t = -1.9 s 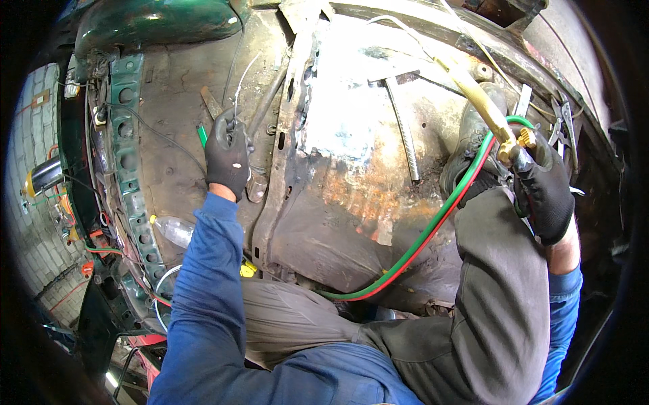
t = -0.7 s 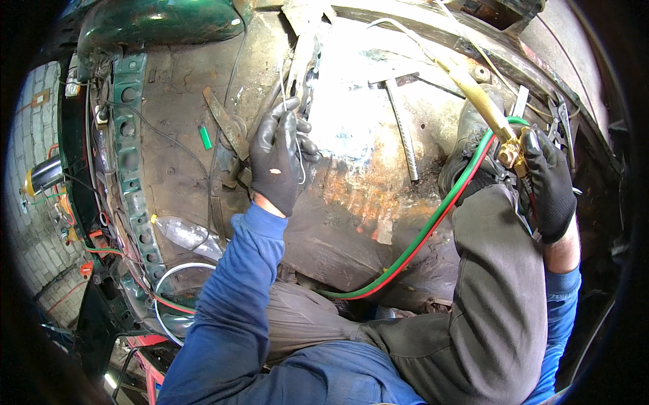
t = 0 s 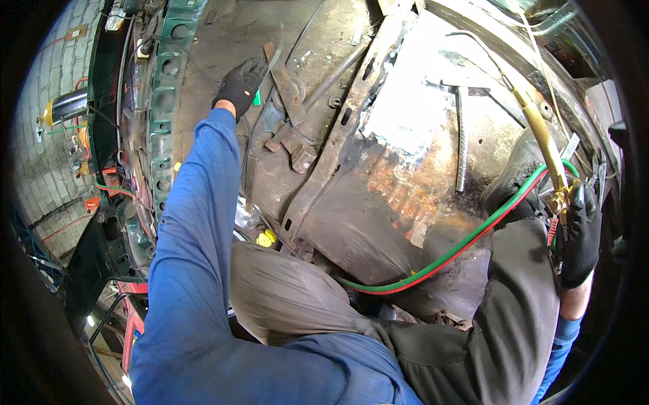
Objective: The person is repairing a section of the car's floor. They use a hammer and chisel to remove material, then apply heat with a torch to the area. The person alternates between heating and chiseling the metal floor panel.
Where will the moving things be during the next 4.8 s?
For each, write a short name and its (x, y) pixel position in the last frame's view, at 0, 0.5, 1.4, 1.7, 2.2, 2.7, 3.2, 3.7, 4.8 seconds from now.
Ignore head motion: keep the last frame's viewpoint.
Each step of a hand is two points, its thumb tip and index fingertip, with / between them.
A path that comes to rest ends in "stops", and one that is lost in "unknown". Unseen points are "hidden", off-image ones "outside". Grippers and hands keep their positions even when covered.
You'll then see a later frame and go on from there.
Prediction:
brass gas welding torch with hoses: (540, 135) (530, 143) (516, 144) (521, 146) (533, 132) (546, 125) (546, 134) (534, 134) (507, 126)
thin bent filler wire: (274, 60) (285, 61) (285, 61) (285, 61) (285, 61) (285, 61) (278, 61) (247, 60) (423, 96)
green lighter: (257, 97) (289, 85) (385, 61) (377, 49) (491, 176) (302, 142) (289, 149) stops
left hand: (257, 70)/(251, 64) (252, 85)/(238, 76) (365, 40)/(387, 49) (356, 27)/(378, 48) (510, 188)/(504, 160) (309, 142)/(300, 134) (264, 81)/(253, 79) (234, 66)/(236, 69) (369, 110)/(369, 103)
right hand: (570, 201)/(569, 179) (559, 194)/(554, 188) (569, 198)/(546, 194) (570, 201)/(548, 195) (566, 199)/(555, 188) (572, 196)/(565, 179) (576, 192)/(565, 178) (568, 171)/(547, 172) (535, 158)/(533, 150)

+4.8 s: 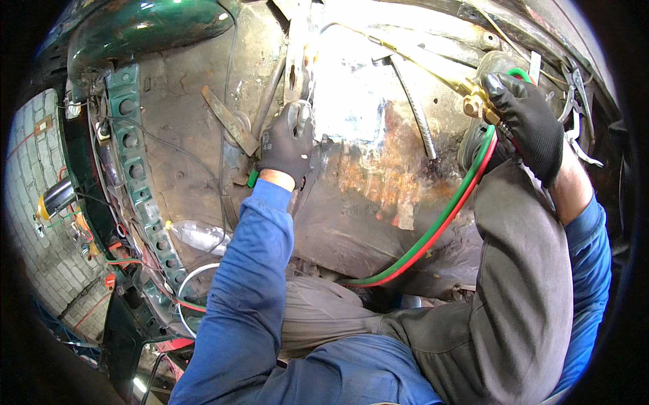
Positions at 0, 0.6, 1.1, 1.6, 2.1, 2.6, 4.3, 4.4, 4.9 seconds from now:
thin bent filler wire: (303, 93) (304, 101) stops
right hand: (489, 96)/(485, 88) (498, 103)/(477, 73) (498, 103)/(482, 73) (499, 108)/(482, 80) (490, 95)/(483, 79) (500, 101)/(484, 80) (499, 111)/(483, 80) (499, 112)/(482, 79) (495, 99)/(479, 76)

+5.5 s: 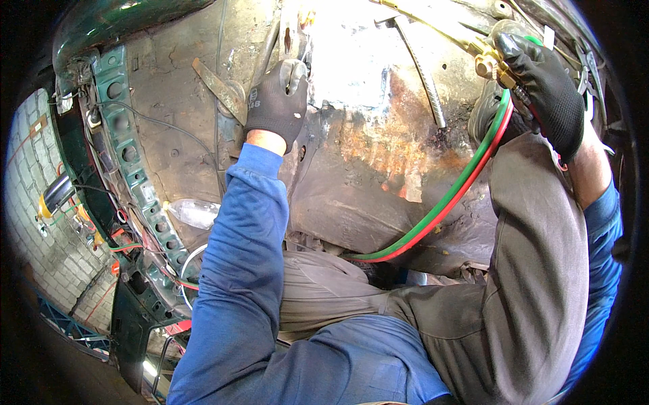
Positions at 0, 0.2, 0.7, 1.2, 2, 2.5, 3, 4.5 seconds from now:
brass gas welding torch with hoses: (448, 33) (449, 34) (448, 34) (449, 34) (450, 33) (436, 11) (166, 299) (164, 236)
thin bent filler wire: (298, 57) (299, 57) (298, 56) (299, 56) (298, 58) (273, 106) (153, 220) (114, 133)
hammer with rebar handle: (423, 69) (423, 69) (423, 69) (423, 69) (423, 69) (423, 69) (423, 69) (350, 78)
left hand: (302, 76)/(300, 68) (303, 76)/(301, 67) (302, 77)/(300, 67) (302, 77)/(300, 66) (302, 80)/(301, 71) (268, 143)/(292, 138) (147, 246)/(178, 193) (144, 238)/(164, 206)
right hand: (512, 72)/(500, 51) (513, 66)/(496, 44) (516, 73)/(504, 50) (514, 73)/(502, 51) (517, 71)/(502, 49) (531, 65)/(510, 42) (230, 378)/(243, 299) (342, 70)/(353, 64)

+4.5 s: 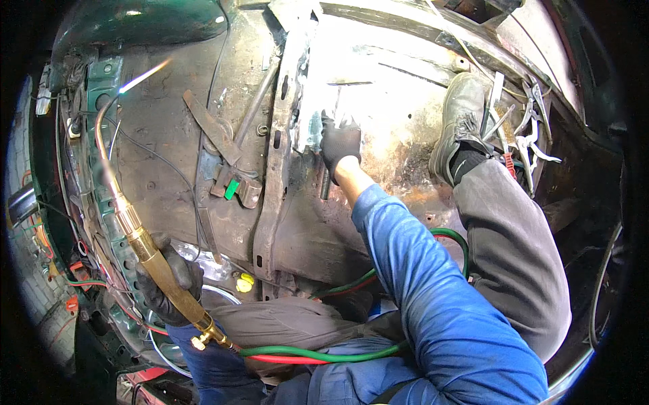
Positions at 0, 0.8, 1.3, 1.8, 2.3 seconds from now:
brass gas welding torch with hoses: (157, 265) (165, 260) (169, 258) (170, 255) (173, 250)
thin bent filler wire: (114, 142) (127, 128) (132, 126) (135, 121) (142, 114)
hammer with rebar handle: (333, 127) (317, 112) (323, 106) (322, 103) (324, 98)
left hand: (134, 266)/(158, 234) (138, 263)/(169, 228) (142, 258)/(174, 223) (144, 252)/(177, 221) (145, 249)/(180, 216)
right hand: (323, 119)/(331, 114) (318, 98)/(315, 100) (322, 95)/(319, 97) (318, 93)/(321, 95) (318, 96)/(324, 102)

